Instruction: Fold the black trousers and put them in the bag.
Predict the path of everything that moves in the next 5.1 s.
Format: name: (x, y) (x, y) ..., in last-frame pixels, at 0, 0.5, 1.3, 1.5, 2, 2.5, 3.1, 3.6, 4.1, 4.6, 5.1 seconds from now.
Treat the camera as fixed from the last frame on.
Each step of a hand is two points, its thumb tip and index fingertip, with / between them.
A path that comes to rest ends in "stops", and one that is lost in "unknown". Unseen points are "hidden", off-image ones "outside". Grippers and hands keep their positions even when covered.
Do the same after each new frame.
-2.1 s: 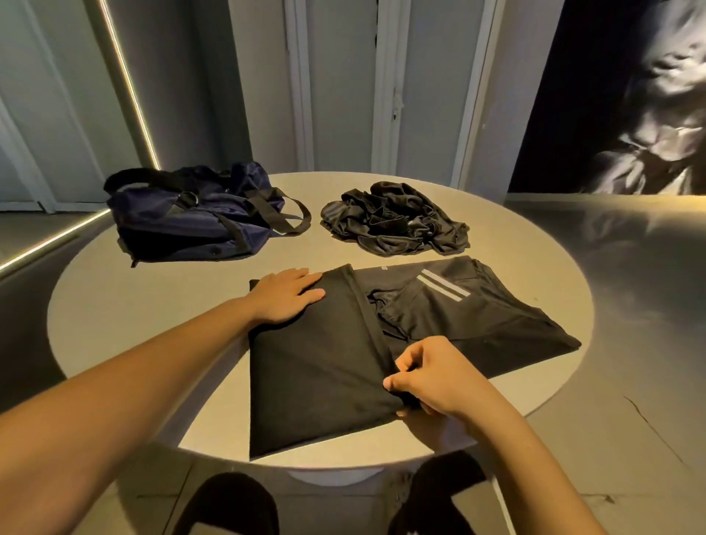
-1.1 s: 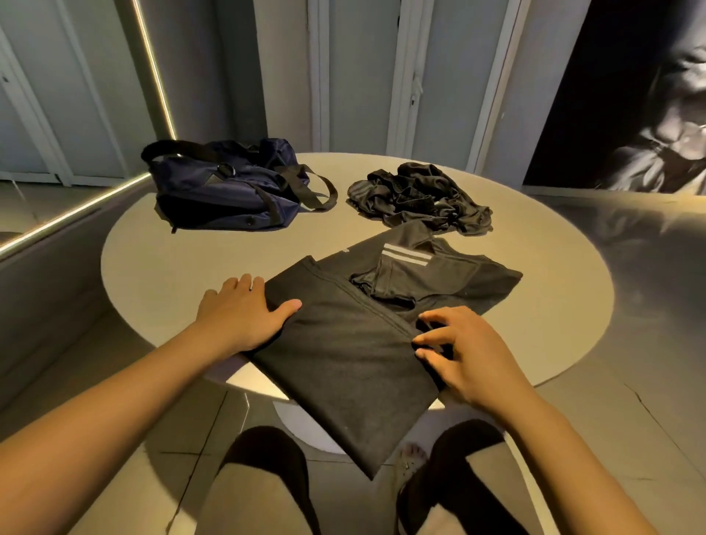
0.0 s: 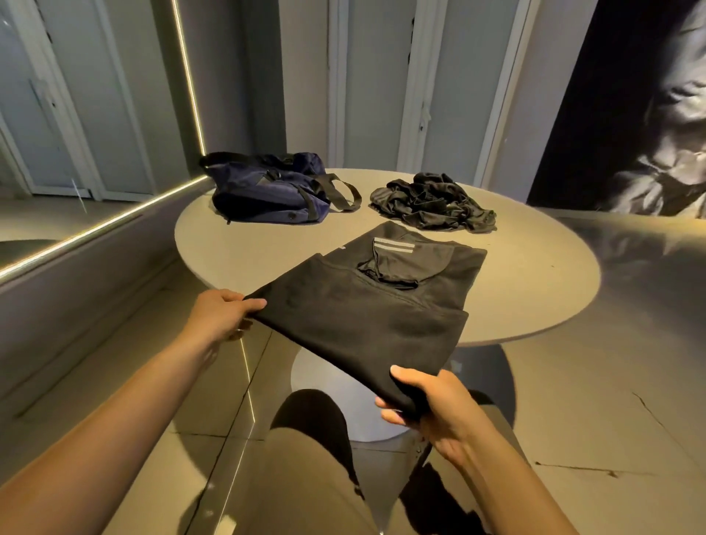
black garment with white stripes: (370, 303) (396, 301) (429, 267) (421, 289) (417, 293) (415, 292) (414, 292) (395, 276) (387, 279) (390, 283) (381, 277)
left hand: (266, 302)/(255, 307) (282, 274)/(290, 282) (357, 190)/(361, 192) (369, 229)/(369, 238) (363, 230)/(359, 236) (360, 239)/(356, 243) (350, 260)/(340, 252) (337, 250)/(314, 237) (319, 270)/(305, 260) (372, 262)/(352, 245) (363, 251)/(330, 241)
right hand: (389, 373)/(387, 373) (495, 332)/(488, 329) (532, 247)/(529, 246) (490, 266)/(510, 278) (484, 258)/(481, 262) (486, 261)/(497, 268) (491, 289)/(503, 300) (480, 261)/(484, 273) (477, 270)/(474, 281) (439, 240)/(440, 233) (407, 244)/(407, 231)

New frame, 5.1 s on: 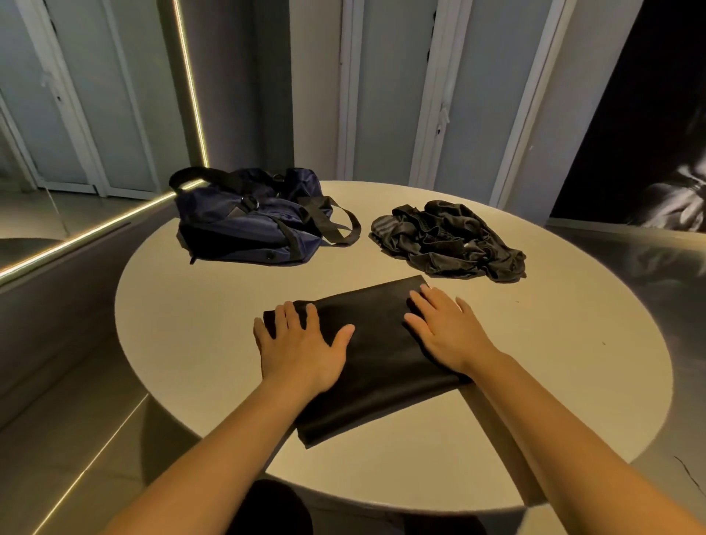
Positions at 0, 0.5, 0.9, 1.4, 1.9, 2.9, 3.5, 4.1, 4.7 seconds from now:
black garment with white stripes: (373, 355) (365, 351) (365, 342) (353, 364) (350, 374) (379, 357) (376, 361) (377, 362) (391, 366)
left hand: (349, 323)/(310, 300) (310, 326)/(301, 304) (302, 338)/(293, 309) (288, 371)/(283, 334) (261, 418)/(266, 367) (321, 289)/(321, 314) (313, 303)/(302, 323) (317, 301)/(301, 307) (385, 333)/(379, 317)
right hand: (408, 312)/(410, 289) (403, 351)/(401, 325) (329, 451)/(316, 402) (319, 514)/(318, 463) (366, 433)/(365, 451) (447, 321)/(442, 343) (450, 322)/(450, 351) (456, 327)/(461, 355) (429, 373)/(416, 358)

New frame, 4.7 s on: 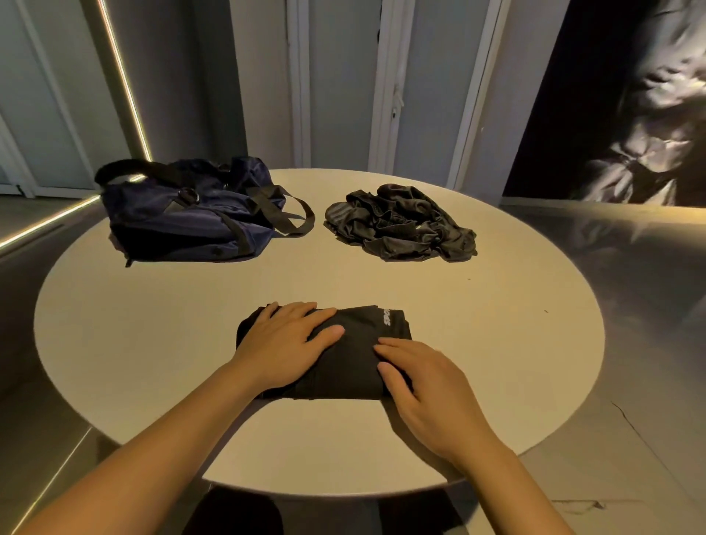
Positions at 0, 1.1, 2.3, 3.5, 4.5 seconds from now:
black garment with white stripes: (347, 355) (332, 352) (326, 249) (326, 324) (301, 338)
left hand: (339, 323)/(335, 307) (334, 293)/(319, 262) (286, 224)/(299, 224) (295, 284)/(279, 308) (270, 279)/(255, 300)
right hand: (383, 358)/(370, 345) (348, 299)/(364, 251) (360, 223)/(348, 214) (354, 286)/(361, 308) (326, 307)/(344, 338)

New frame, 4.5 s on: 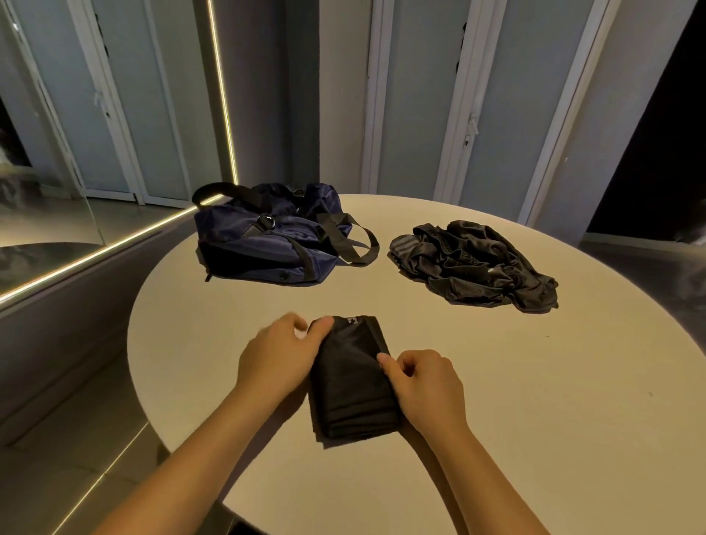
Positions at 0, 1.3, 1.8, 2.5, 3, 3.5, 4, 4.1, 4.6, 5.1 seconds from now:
black garment with white stripes: (353, 377) (412, 357) (348, 296) (353, 307) (357, 239) (353, 327) (350, 361) (349, 358) (328, 269) (300, 269)
navy blue duffel bag: (270, 237) (270, 237) (270, 237) (271, 233) (268, 280) (279, 336) (289, 372) (285, 369) (280, 361) (274, 350)
left hand: (329, 313)/(312, 331) (431, 391)/(401, 331) (357, 338)/(338, 300) (299, 268)/(289, 241) (320, 350)/(314, 301) (304, 335)/(297, 341) (302, 309)/(277, 299) (288, 292)/(270, 296) (247, 252)/(232, 284) (248, 238)/(241, 275)
right hand: (381, 349)/(397, 385) (437, 315)/(437, 313) (346, 300)/(368, 265) (361, 287)/(370, 250) (367, 222)/(382, 191) (352, 304)/(357, 271) (349, 325)/(348, 291) (348, 323)/(349, 290) (337, 239)/(357, 211) (300, 254)/(320, 241)

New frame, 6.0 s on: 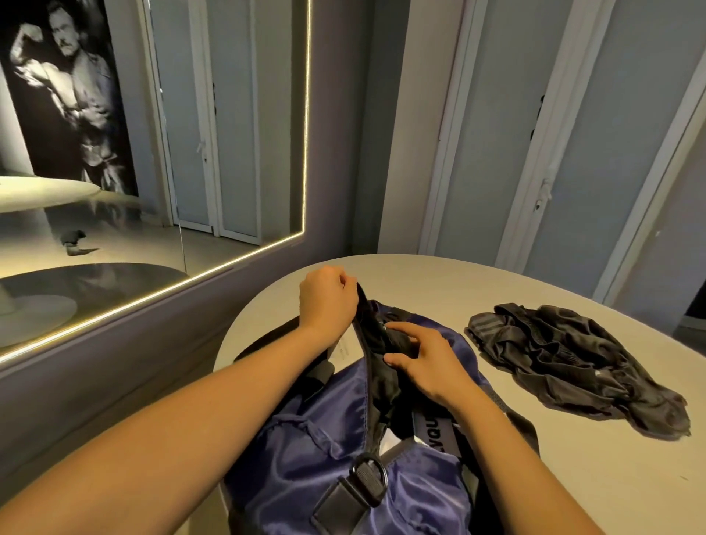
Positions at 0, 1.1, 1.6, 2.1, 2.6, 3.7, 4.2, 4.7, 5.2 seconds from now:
black garment with white stripes: (386, 359) (381, 342) (381, 335) hidden hidden hidden hidden hidden hidden
navy blue duffel bag: (364, 425) (365, 430) (367, 431) (370, 431) (369, 438) (372, 417) (377, 397) (380, 398) (377, 392)
left hand: (346, 276)/(347, 299) (374, 292)/(377, 298) (379, 294)/(381, 299) (377, 330)/(387, 331) (383, 380)/(389, 366) (398, 458)/(364, 366) (397, 429)/(365, 351) (394, 387)/(366, 353) (431, 450)/(365, 364)
right hand: (386, 356)/(383, 324) (382, 360)/(384, 370) (362, 360)/(362, 339) (434, 369)/(451, 385) (475, 370)/(489, 389) (483, 407)/(493, 379) (466, 399)/(486, 427) (484, 431)/(500, 457) (445, 419)/(458, 415)

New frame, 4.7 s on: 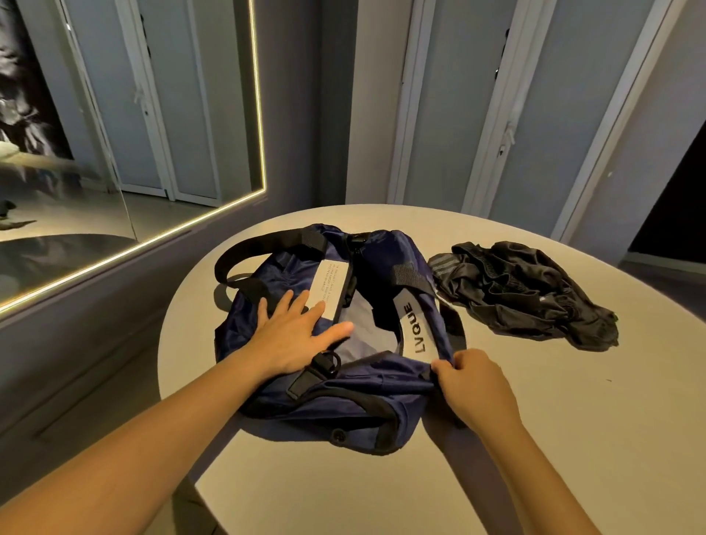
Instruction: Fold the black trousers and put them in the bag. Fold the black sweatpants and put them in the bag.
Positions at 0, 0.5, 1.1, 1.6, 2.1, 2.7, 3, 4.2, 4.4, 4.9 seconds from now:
navy blue duffel bag: (333, 336) (330, 331) (319, 296) (314, 294) (311, 294) (303, 300) stops
black pants with elastic waistband: (523, 297) (523, 297) (523, 297) (522, 292) (528, 294) (508, 286) (564, 382) (503, 461) (509, 483) (504, 458)
left hand: (350, 326)/(324, 299) (386, 380)/(323, 308) (368, 334)/(309, 285) (359, 314)/(310, 285) (358, 319)/(309, 284) (417, 225)/(393, 193) (480, 254)/(475, 260) (419, 303)/(412, 325) (429, 313)/(421, 332) (365, 330)/(354, 334)
right hand: (438, 359)/(452, 380) (401, 352)/(414, 348) (502, 310)/(514, 289) (517, 307)/(525, 305) (525, 250)/(527, 250) (627, 20)/(596, 22) (693, 73)/(686, 69) (552, 408)/(575, 399) (476, 371)/(480, 320) (482, 295)/(469, 318)

